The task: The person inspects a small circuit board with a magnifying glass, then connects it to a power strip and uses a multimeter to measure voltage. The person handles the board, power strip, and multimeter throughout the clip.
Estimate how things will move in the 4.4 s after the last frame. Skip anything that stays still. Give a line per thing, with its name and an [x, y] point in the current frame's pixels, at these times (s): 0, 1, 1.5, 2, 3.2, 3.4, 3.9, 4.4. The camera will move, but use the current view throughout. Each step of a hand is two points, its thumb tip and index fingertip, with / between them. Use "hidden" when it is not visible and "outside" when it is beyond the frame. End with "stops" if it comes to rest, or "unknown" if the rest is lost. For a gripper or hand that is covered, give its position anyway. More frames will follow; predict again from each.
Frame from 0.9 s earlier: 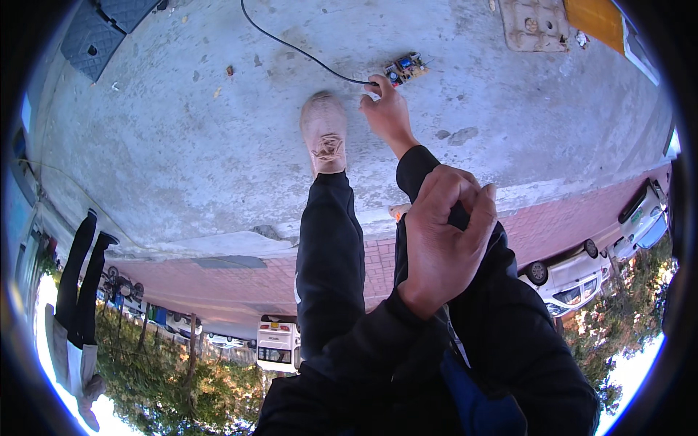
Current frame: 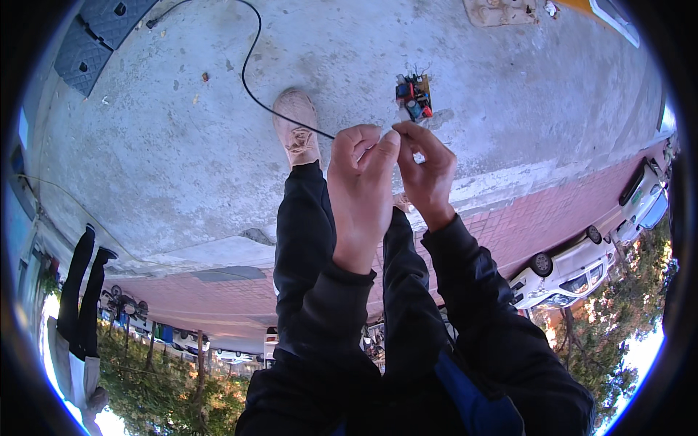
small circuit board with black power cord: [414, 96] [462, 173] [465, 169] [452, 172] hidden hidden hidden hidden
left hand: [389, 135]/[379, 138] [447, 197]/[440, 187] [450, 200]/[442, 183] [439, 207]/[441, 194] unknown
right hand: [399, 139]/[399, 128] [476, 221]/[492, 178] [464, 212]/[487, 165] [471, 276]/[477, 254] unknown

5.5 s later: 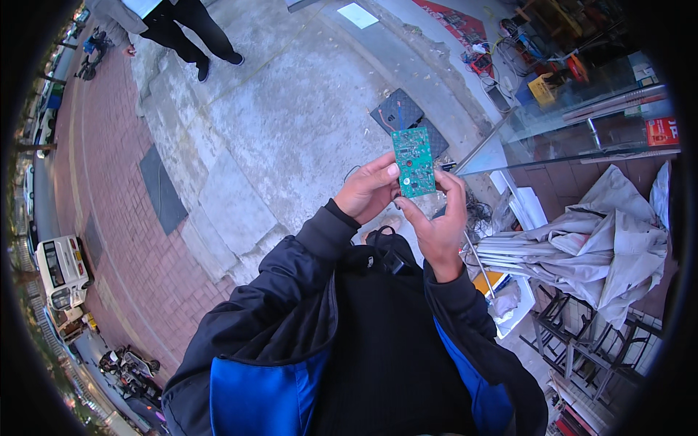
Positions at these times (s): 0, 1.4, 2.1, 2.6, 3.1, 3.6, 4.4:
small circuit board with black power cord: [413, 161] [395, 155] [383, 154] [385, 157] [387, 158] [403, 157] [420, 152]
left hand: [396, 166]/[416, 152] [380, 164]/[393, 141] [363, 159]/[387, 145] [368, 166]/[385, 141] [377, 170]/[387, 148] [395, 180]/[387, 150] [388, 179]/[396, 164]

